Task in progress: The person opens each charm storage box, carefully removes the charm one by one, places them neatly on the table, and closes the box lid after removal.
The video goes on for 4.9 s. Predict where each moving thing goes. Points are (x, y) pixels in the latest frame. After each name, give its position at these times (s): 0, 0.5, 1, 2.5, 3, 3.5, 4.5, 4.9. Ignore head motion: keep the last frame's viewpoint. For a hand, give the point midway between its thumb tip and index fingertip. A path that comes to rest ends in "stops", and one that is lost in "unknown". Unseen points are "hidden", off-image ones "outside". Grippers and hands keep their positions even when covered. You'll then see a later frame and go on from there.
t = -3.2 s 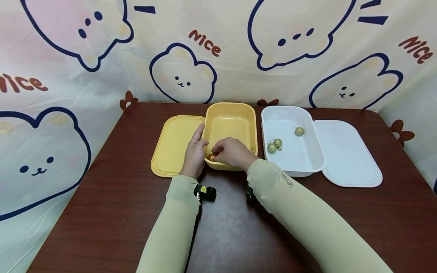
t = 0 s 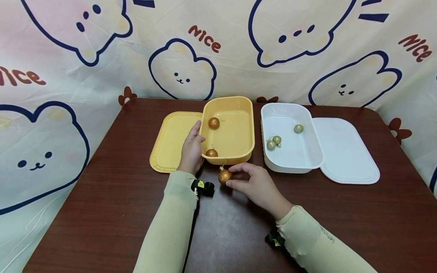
bronze glitter ball ornament: (212, 154) (212, 154) (212, 154) (212, 154) (212, 154) (212, 152) (212, 149) (218, 144)
right hand: (222, 178) (218, 178) (216, 178) (220, 174) (214, 154) (207, 150) (206, 147) (212, 144)

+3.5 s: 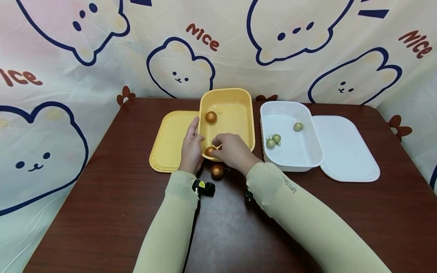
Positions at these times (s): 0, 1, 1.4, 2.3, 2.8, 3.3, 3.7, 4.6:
bronze glitter ball ornament: (211, 152) (211, 148) (217, 144) (226, 151) (231, 158) (232, 164) (231, 167) (233, 168)
right hand: (206, 149) (205, 146) (211, 143) (223, 153) (228, 161) (229, 167) stops

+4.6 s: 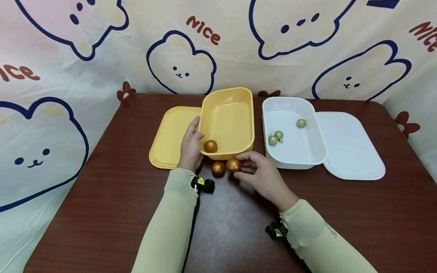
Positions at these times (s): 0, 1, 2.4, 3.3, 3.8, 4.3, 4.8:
right hand: (231, 168) (230, 171) (230, 178) (228, 153) (218, 146) (213, 143) (209, 143)

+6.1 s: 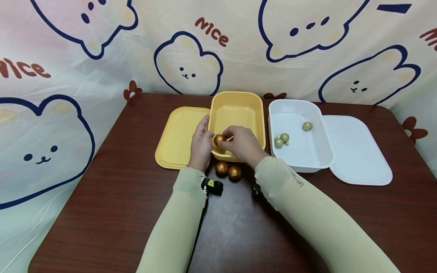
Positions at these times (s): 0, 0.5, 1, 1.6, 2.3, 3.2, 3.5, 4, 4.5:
bronze glitter ball ornament: (220, 140) (220, 142) (220, 143) (222, 141) (231, 145) (246, 161) (245, 165) (244, 174) (246, 176)
right hand: (215, 141) (216, 142) (217, 142) (218, 141) (229, 147) (244, 164) (244, 168) (243, 175) (244, 178)

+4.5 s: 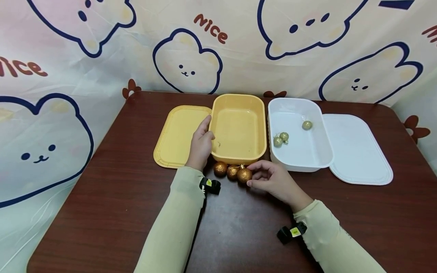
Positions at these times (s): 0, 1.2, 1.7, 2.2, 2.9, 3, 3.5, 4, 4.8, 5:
right hand: (243, 178) (246, 177) (245, 177) (245, 177) (247, 174) (247, 174) (249, 175) (255, 165) (281, 144) (287, 140)

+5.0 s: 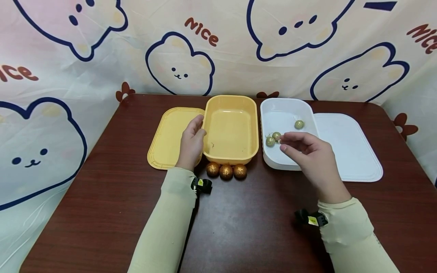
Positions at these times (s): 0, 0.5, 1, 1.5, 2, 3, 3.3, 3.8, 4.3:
left hand: (198, 122) (199, 122) (199, 122) (199, 122) (199, 122) (199, 118) (205, 117) (219, 118) (255, 126)
right hand: (277, 140) (301, 130) (313, 129) (314, 133) (315, 135) (315, 140) stops

